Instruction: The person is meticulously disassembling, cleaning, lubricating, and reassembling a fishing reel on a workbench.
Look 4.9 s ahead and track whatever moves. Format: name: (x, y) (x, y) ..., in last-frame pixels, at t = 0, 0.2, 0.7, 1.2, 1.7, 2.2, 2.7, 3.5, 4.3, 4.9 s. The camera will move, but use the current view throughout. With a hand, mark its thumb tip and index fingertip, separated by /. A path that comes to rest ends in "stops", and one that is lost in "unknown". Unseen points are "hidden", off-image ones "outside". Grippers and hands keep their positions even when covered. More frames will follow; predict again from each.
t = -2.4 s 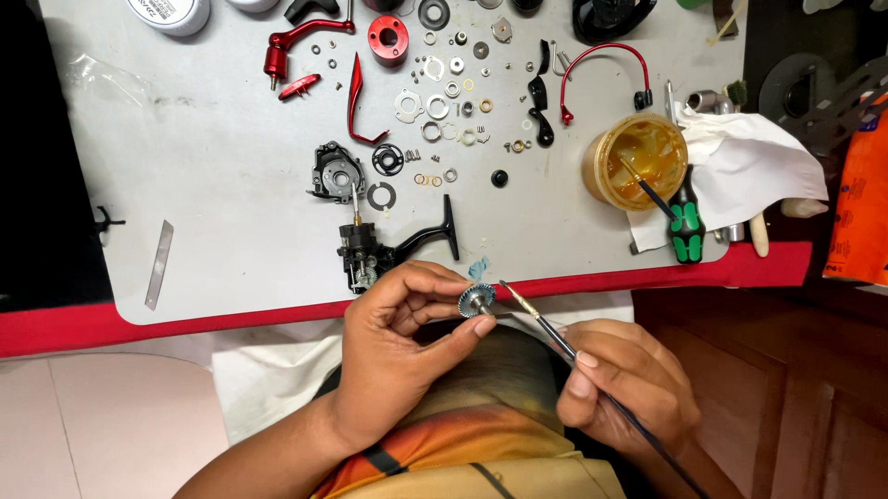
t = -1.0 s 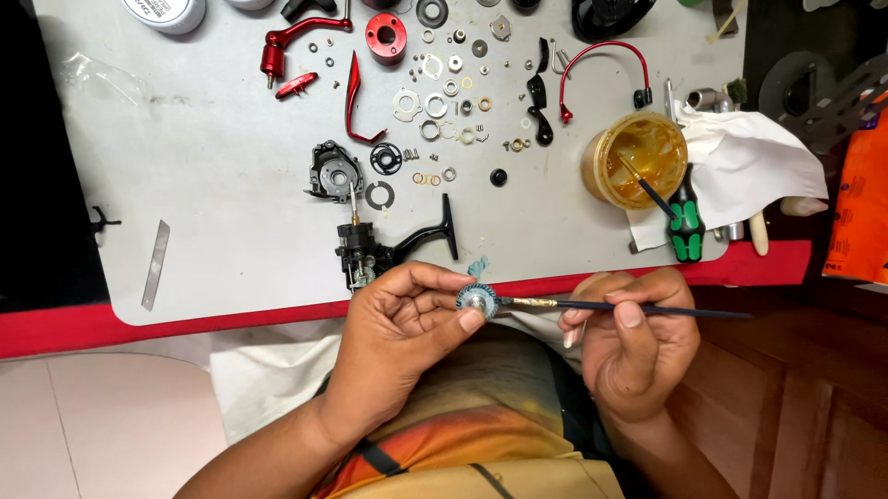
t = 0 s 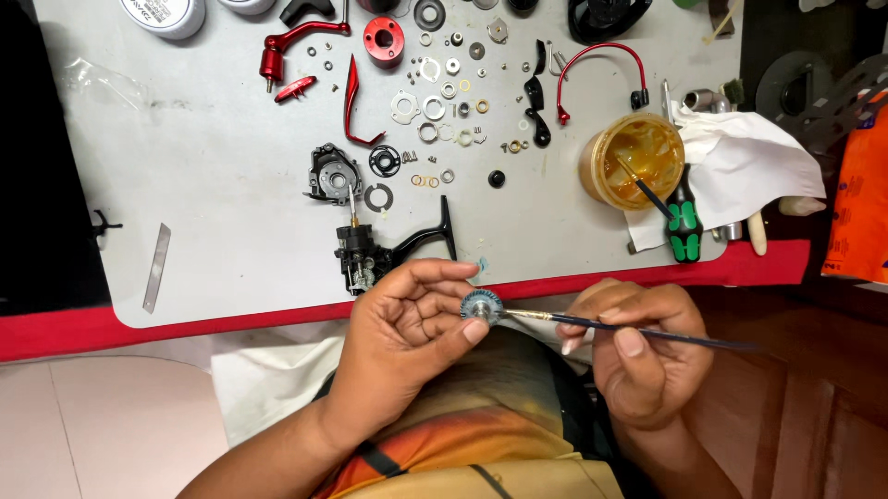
metal drive gear with shaft: (481, 308) (482, 309) (483, 312) (483, 310) (435, 301) (438, 291) (437, 290) (467, 311) stops
thin dark-handled paintbrush: (627, 330) (618, 325) (635, 334) (642, 361) (605, 314) (570, 331) (574, 294) (590, 305) (624, 330) (625, 385)
left hand: (481, 330)/(472, 274) (481, 327)/(479, 292) (486, 331)/(479, 297) (487, 330)/(479, 294) (431, 325)/(421, 286) (433, 314)/(423, 276) (432, 315)/(418, 275) (465, 326)/(463, 293) (479, 338)/(468, 295) (488, 337)/(472, 294)
right hand: (625, 331)/(612, 318) (616, 329)/(603, 318) (619, 339)/(608, 328) (616, 352)/(600, 347) (576, 300)/(564, 298) (546, 312)/(538, 308) (548, 282)/(543, 285) (593, 309)/(577, 302) (610, 327)/(595, 321) (590, 361)/(576, 354)

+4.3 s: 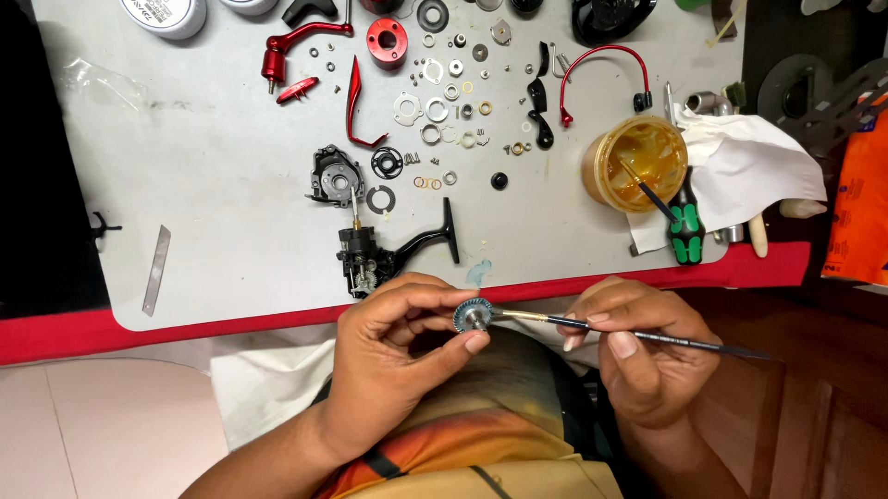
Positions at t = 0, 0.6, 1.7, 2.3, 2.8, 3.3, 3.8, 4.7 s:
metal drive gear with shaft: (473, 316) (474, 315) (475, 311) (472, 270) (521, 246) stops
thin dark-handled paintbrush: (627, 333) (629, 388) (623, 400) (697, 322) (692, 327) (703, 323) (714, 305) (701, 287)
left hand: (481, 340)/(470, 298) (491, 339)/(475, 296) (486, 336)/(465, 301) (479, 292)/(472, 258) (527, 252)/(527, 233) (546, 158)/(572, 150) outside outside
right hand: (613, 330)/(598, 323) (593, 364)/(579, 357) (588, 374)/(579, 358) (680, 313)/(686, 312) (678, 323)/(674, 317) (699, 327)/(687, 321) (711, 302)/(690, 301) (696, 285)/(676, 283)

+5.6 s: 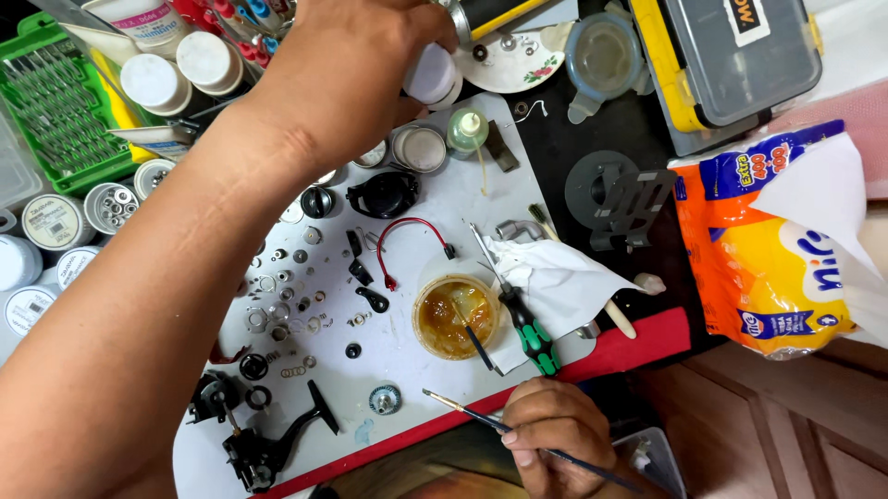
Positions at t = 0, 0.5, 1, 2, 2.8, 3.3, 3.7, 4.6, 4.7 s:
thin dark-handled paintbrush: (533, 441) (533, 444) (387, 446) outside (90, 465) (60, 437) outside (563, 453) (552, 455)
small white jar of teal grease: (441, 85) (354, 169) outside outside outside outside outside (434, 403) (434, 403)
white screw lid of grease jar: (429, 72) (321, 161) (340, 498) outside (161, 468) (137, 407) stops
left hand: (413, 102)/(446, 51) (342, 213)/(334, 119) outside/(308, 460) outside outside outside outside (404, 444)/(373, 393) (385, 428)/(373, 397)
right hand: (519, 441)/(510, 436) (534, 485)/(506, 462) outside/(339, 444) outside outside (85, 497)/(70, 461) outside/(414, 491) (542, 447)/(547, 434) (527, 448)/(531, 437)

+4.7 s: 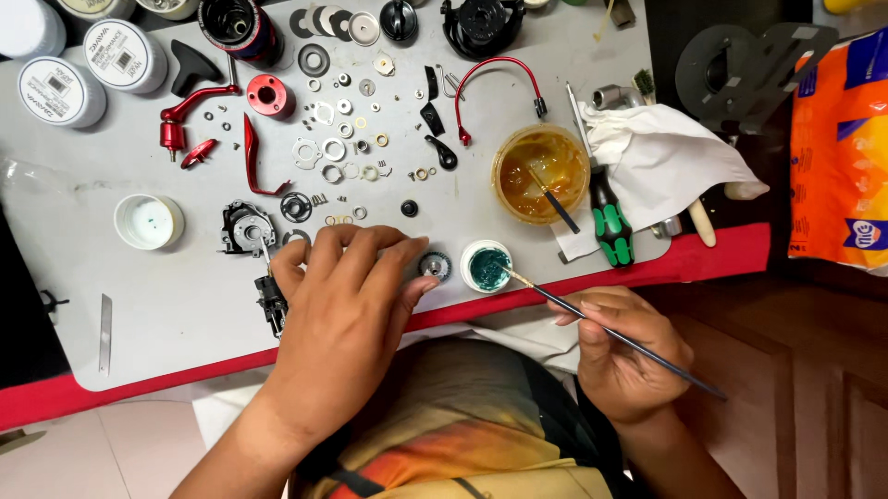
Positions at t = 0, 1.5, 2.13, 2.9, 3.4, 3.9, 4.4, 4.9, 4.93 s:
metal drive gear with shaft: (434, 266) (440, 275) (441, 275) (444, 305) (440, 306) (439, 301) (440, 302) (443, 289) (443, 288)
thin dark-handled paintbrush: (613, 331) (621, 297) (616, 287) (581, 297) (595, 309) (595, 328) (599, 352) (635, 330) (634, 323)
left hand: (432, 278)/(421, 245) (448, 284)/(427, 268) (432, 293)/(440, 263) (429, 308)/(449, 286) (437, 313)/(449, 291) (444, 314)/(445, 289) (442, 312)/(431, 303) (434, 293)/(443, 275) (434, 293)/(442, 274)
right hand: (585, 322)/(591, 312) (619, 292)/(614, 289) (625, 281)/(612, 282) (587, 298)/(577, 294) (588, 311)/(585, 303) (574, 323)/(578, 317) (568, 343)/(570, 337) (605, 315)/(614, 312) (603, 312)/(609, 308)

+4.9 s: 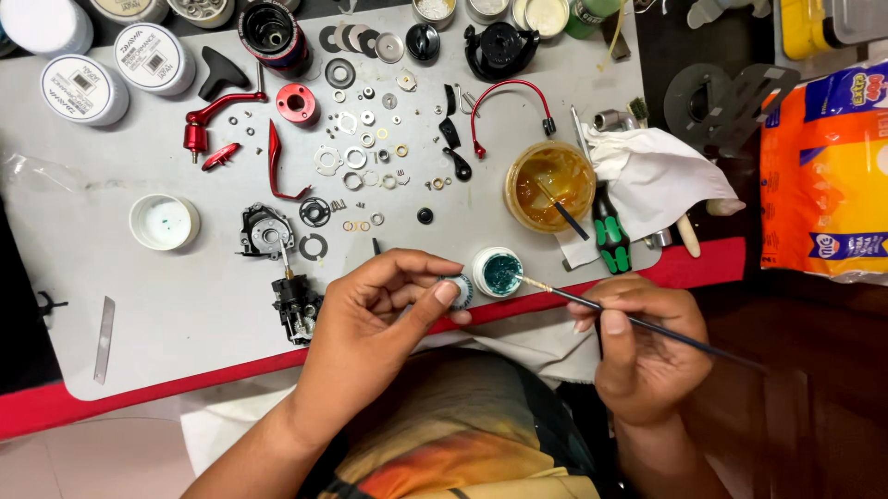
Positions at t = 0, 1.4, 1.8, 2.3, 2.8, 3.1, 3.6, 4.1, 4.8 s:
thin dark-handled paintbrush: (638, 320) (617, 334) (608, 350) (602, 330) (612, 329) (611, 334) (621, 325) (624, 329) (611, 339)
left hand: (455, 293)/(460, 276) (472, 309)/(468, 281) (474, 310)/(471, 279) (466, 301)/(463, 269) (472, 304)/(475, 279) (474, 306)/(480, 278) (464, 301)/(471, 268) (466, 300)/(460, 277) (475, 310)/(473, 285)
right hand: (610, 311)/(615, 308) (597, 329)/(594, 324) (583, 337)/(578, 334) (576, 310)/(570, 306) (590, 321)/(587, 318) (589, 325)/(584, 323) (594, 306)/(587, 303) (593, 310)/(587, 308) (586, 328)/(582, 329)

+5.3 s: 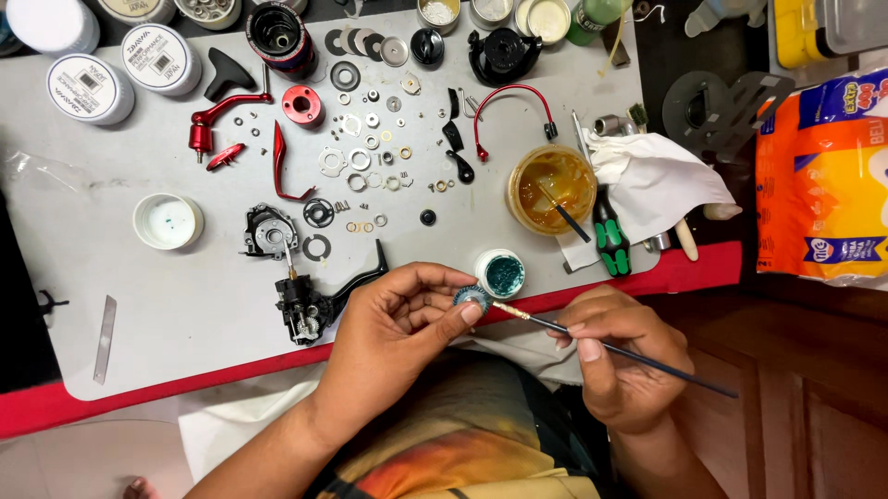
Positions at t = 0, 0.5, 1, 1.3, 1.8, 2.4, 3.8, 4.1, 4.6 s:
metal drive gear with shaft: (472, 299) (475, 304) (451, 295) (454, 293) (475, 308) stops
thin dark-handled paintbrush: (612, 348) (616, 351) (622, 327) (607, 332) (607, 326) (610, 333) (611, 338) (612, 345) (622, 352)
left hand: (479, 310)/(476, 285) (482, 317)/(486, 286) (437, 301)/(448, 273) (441, 305)/(450, 271) (474, 327)/(480, 292) (482, 332)/(485, 296) (479, 343)/(468, 304) (480, 342)/(473, 304) (480, 338)/(484, 299)
right hand: (585, 331)/(577, 332) (588, 332)/(582, 332) (596, 307)/(588, 306) (581, 311)/(570, 307) (600, 324)/(588, 323) (599, 327)/(592, 328) (593, 334)/(589, 334) (595, 338)/(586, 337) (605, 344)/(594, 345)

